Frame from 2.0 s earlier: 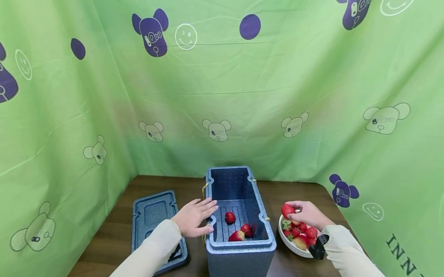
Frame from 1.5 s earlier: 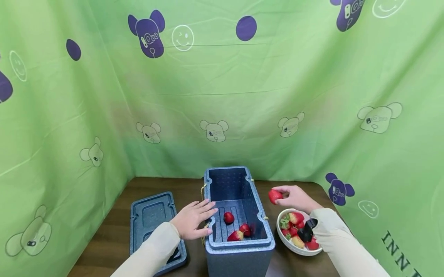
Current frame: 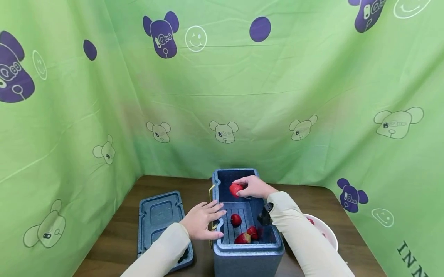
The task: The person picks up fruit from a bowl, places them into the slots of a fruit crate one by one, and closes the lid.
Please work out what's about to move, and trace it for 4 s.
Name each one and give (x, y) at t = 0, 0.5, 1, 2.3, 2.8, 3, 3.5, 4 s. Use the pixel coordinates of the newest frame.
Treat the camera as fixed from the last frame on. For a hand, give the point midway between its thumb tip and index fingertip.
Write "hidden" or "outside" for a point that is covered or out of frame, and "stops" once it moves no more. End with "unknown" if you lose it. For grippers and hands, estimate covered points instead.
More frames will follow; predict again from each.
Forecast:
large red strawberry: (236, 190) (235, 194) (233, 199) (234, 204) (234, 204) (234, 205) (227, 219) (227, 219)
right hand: (246, 190) (245, 195) (243, 198) (244, 205) (244, 206) (244, 206) (243, 203) (255, 192)

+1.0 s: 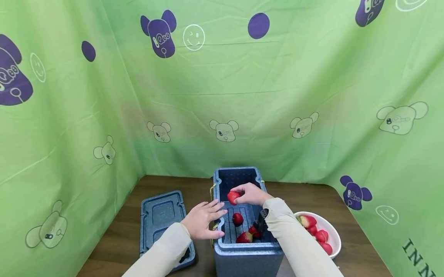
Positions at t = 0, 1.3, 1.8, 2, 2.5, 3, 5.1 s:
large red strawberry: (234, 198) (235, 203) (235, 204) (235, 204) (228, 218) stops
right hand: (244, 198) (245, 204) (245, 205) (245, 205) (244, 202) (256, 191) unknown

